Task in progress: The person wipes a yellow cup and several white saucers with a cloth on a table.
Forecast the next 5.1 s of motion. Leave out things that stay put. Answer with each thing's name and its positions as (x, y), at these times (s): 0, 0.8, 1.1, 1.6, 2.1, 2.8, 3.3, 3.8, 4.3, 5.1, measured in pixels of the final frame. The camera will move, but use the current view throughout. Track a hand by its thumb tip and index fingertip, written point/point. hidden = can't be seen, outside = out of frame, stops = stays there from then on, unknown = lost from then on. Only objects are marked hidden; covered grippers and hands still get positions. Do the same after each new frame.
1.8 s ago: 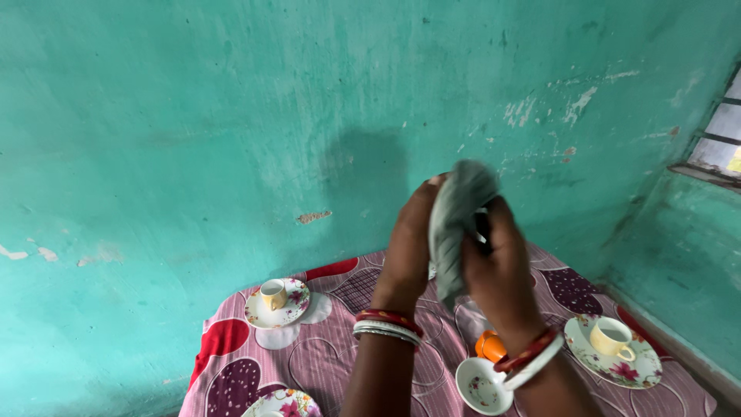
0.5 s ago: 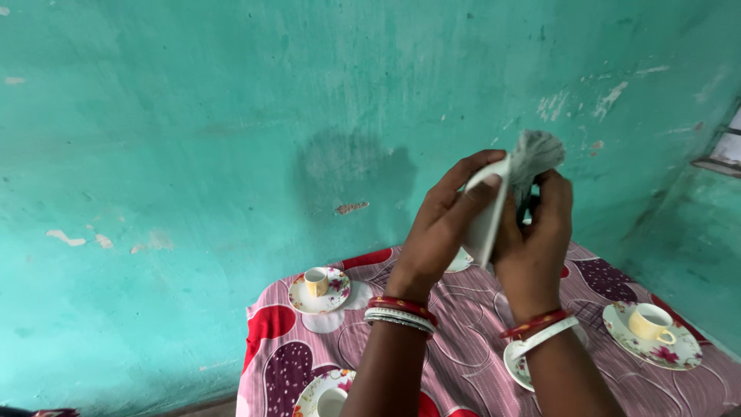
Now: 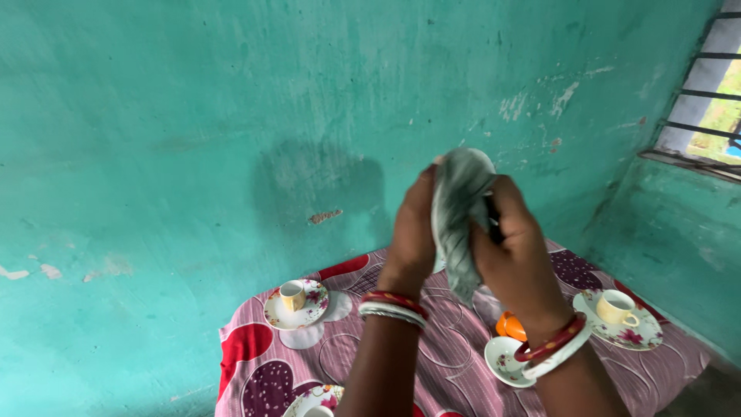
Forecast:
grey-green cloth: (461, 214) (480, 208) (485, 201) (485, 213) (459, 199) (519, 182) (466, 179) (463, 177) (510, 183) (497, 165)
small white bowl with green leaf print: (452, 199) (457, 208) (467, 213) (463, 206) (466, 203) (471, 198) (467, 185) (463, 171) (475, 198) (480, 207)
left hand: (428, 165)/(467, 160) (450, 171)/(482, 160) (460, 178)/(482, 169) (456, 177)/(484, 159) (435, 177)/(452, 168) (448, 171)/(455, 183) (413, 179)/(441, 165) (398, 154)/(466, 152) (432, 160)/(456, 199) (472, 164)/(487, 199)
right hand: (470, 219)/(465, 195) (482, 215)/(480, 176) (490, 207)/(492, 175) (482, 212)/(477, 178) (461, 229)/(463, 185) (523, 193)/(532, 166) (448, 217)/(445, 182) (461, 215)/(462, 176) (527, 168)/(509, 151) (490, 184)/(511, 145)

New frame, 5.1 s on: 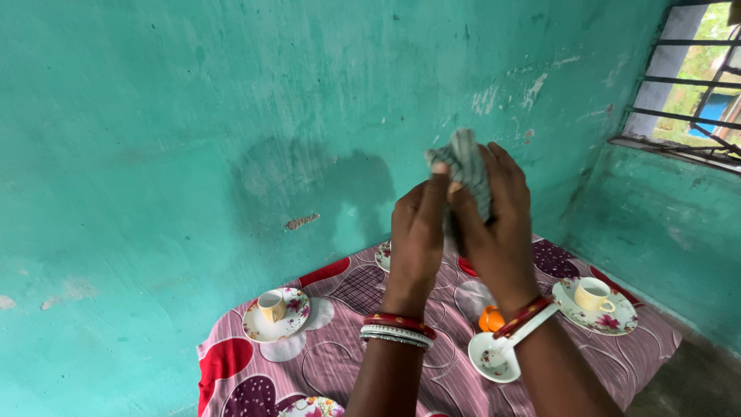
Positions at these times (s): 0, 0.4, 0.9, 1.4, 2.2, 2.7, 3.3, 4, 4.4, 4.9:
grey-green cloth: (464, 168) (493, 175) (428, 215) (432, 203) (430, 206) (455, 256) (492, 195) (464, 192) (468, 230) (481, 181)
small white bowl with green leaf print: (450, 211) (453, 216) (439, 185) (427, 205) (431, 207) (460, 210) (462, 206) (468, 190) (488, 188) (479, 186)
left hand: (438, 168)/(456, 203) (440, 178)/(438, 195) (395, 167)/(439, 175) (396, 167)/(431, 171) (401, 172)/(431, 167) (462, 198)/(459, 171) (458, 188)/(459, 162) (455, 151)/(475, 165) (497, 171)/(494, 159) (456, 158)/(469, 151)
right hand: (458, 188)/(478, 147) (499, 173)/(489, 168) (436, 227)/(422, 207) (436, 231)/(424, 197) (440, 235)/(431, 202) (474, 202)/(459, 191) (456, 207)/(471, 184) (464, 212)/(469, 179) (493, 189)/(491, 193) (470, 196)/(483, 171)

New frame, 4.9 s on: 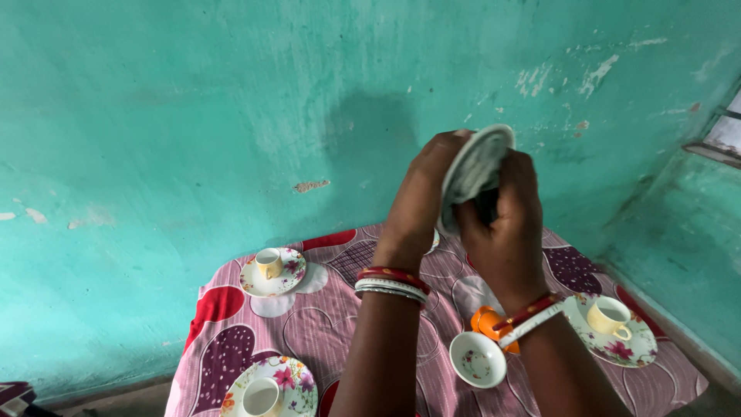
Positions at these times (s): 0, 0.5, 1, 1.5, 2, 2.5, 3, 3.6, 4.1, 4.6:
grey-green cloth: (477, 171) (483, 183) (465, 167) (383, 180) (393, 217) (396, 187) (363, 215) (383, 213) (415, 263) (447, 324)
small white bowl with green leaf print: (476, 177) (468, 170) (413, 175) (357, 180) (337, 189) (339, 184) (345, 198) (378, 257) (371, 242) (380, 277)
left hand: (452, 140)/(475, 134) (469, 151)/(474, 135) (425, 162)/(429, 137) (354, 145)/(389, 142) (354, 176)/(374, 158) (356, 173)/(371, 156) (322, 188)/(352, 176) (375, 212)/(401, 216) (357, 219)/(392, 222) (361, 261)/(386, 263)
right hand: (462, 187)/(481, 160) (479, 182)/(478, 156) (427, 186)/(439, 160) (384, 204)/(381, 163) (408, 190)/(399, 179) (362, 199)/(380, 179) (370, 236)/(373, 212) (397, 225)/(394, 187) (422, 252)/(427, 242) (465, 289)/(455, 284)

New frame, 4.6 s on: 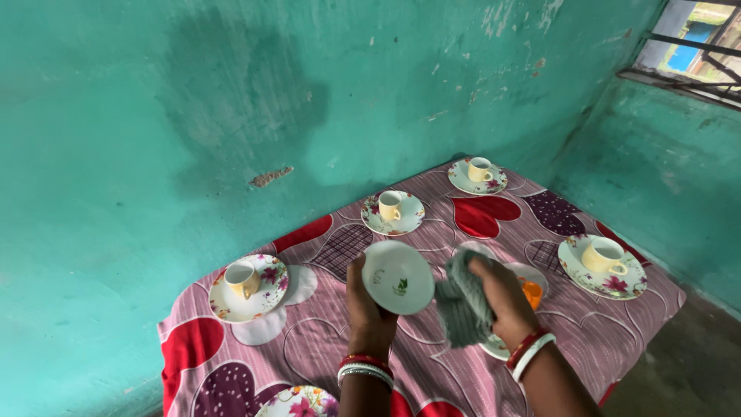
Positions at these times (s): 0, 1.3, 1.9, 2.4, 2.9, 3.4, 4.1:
grey-green cloth: (463, 301) (453, 290) (461, 285) (494, 313) (505, 366) (498, 364) (457, 274)
small white bowl with green leaf print: (398, 278) (420, 256) (428, 253) stops
small white bowl with floral print: (498, 339) (498, 339) (498, 339) (498, 339) (494, 335) (486, 333) (446, 289)
left hand: (358, 258)/(384, 251) (392, 273)/(394, 271) (393, 281)/(390, 283) (447, 311)/(451, 315) (480, 340)/(473, 343) (464, 330)/(456, 338) (406, 249)/(433, 240)
right hand: (475, 259)/(461, 256) (436, 264)/(438, 264) (450, 254)/(454, 259) (490, 274)/(488, 278) (504, 331)/(519, 323) (491, 334)/(502, 330) (462, 235)/(458, 224)

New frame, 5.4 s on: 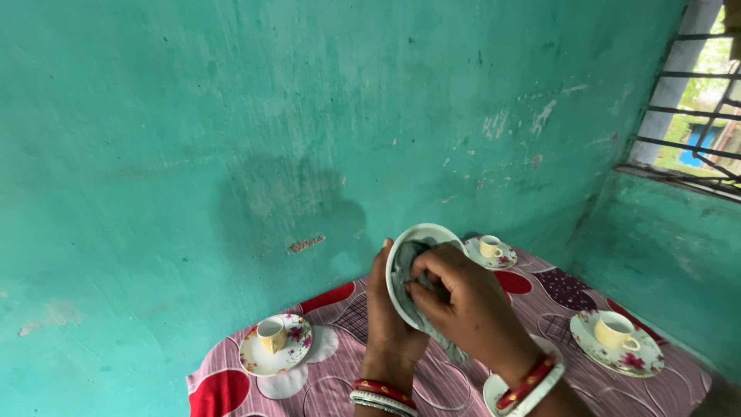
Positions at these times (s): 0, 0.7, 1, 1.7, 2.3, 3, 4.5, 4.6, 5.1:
grey-green cloth: (415, 278) (450, 240) (463, 234) (497, 220) (440, 236) (498, 208) (549, 193) (522, 169) (444, 200)
small white bowl with floral print: (424, 275) (447, 258) (510, 243) (468, 244) (426, 249) (479, 221) (432, 218) (419, 216) (419, 204)
left hand: (383, 244)/(423, 243) (402, 229)/(438, 209) (515, 243)/(493, 196) (457, 228)/(458, 196) (402, 199)/(444, 201) (475, 170)/(491, 171) (402, 195)/(403, 192) (395, 193)/(403, 190) (357, 184)/(412, 165)
right hand: (409, 287)/(416, 274) (455, 284)/(443, 261) (499, 233)/(482, 212) (463, 252)/(482, 211) (439, 269)/(431, 237) (467, 245)/(488, 185) (537, 192)/(549, 174) (493, 209)/(504, 189) (450, 235)/(468, 182)

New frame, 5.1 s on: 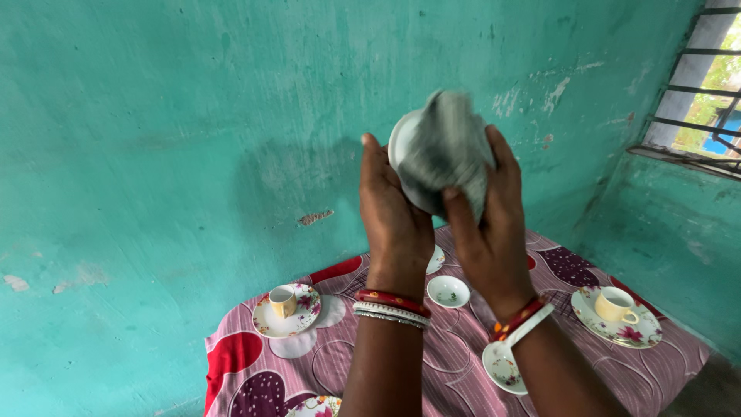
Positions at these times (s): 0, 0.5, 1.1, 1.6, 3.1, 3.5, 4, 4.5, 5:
grey-green cloth: (446, 153) (508, 130) (502, 130) (487, 167) (425, 178) (513, 146) (431, 185) (457, 177) (505, 144)
small white bowl with floral print: (421, 156) (450, 158) (463, 193) (441, 163) (422, 166) (464, 182) (425, 179) (434, 195) (456, 177)
left hand: (363, 140)/(417, 122) (401, 136)/(437, 131) (474, 145)/(473, 174) (413, 137)/(442, 160) (383, 126)/(442, 138) (477, 200)/(472, 123) (399, 133)/(446, 149) (408, 147)/(448, 137) (462, 192)/(454, 126)
right hand: (451, 186)/(470, 136) (505, 147)/(507, 119) (522, 134)/(506, 118) (519, 170)/(500, 180) (445, 222)/(423, 204) (480, 183)/(466, 163) (445, 225)/(427, 199) (452, 205)/(440, 187) (480, 175)/(463, 159)

